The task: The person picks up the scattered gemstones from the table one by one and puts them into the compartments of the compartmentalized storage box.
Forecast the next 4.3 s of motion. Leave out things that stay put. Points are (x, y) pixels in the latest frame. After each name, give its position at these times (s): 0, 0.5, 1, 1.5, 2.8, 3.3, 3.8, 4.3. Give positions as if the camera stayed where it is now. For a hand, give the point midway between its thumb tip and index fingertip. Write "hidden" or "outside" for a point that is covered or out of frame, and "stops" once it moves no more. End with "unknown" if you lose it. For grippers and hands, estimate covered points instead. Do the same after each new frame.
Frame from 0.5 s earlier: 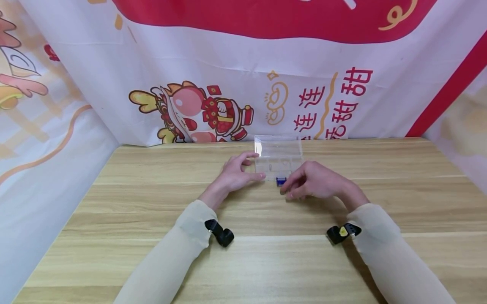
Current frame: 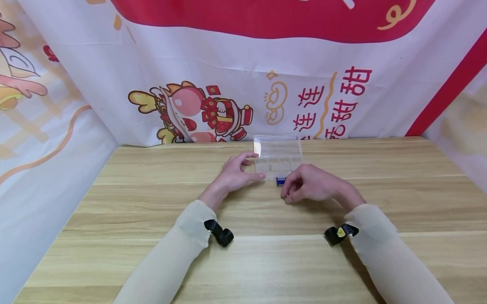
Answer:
right hand: (281, 199) (279, 194) (279, 191) (271, 196) (276, 173) (276, 169) stops

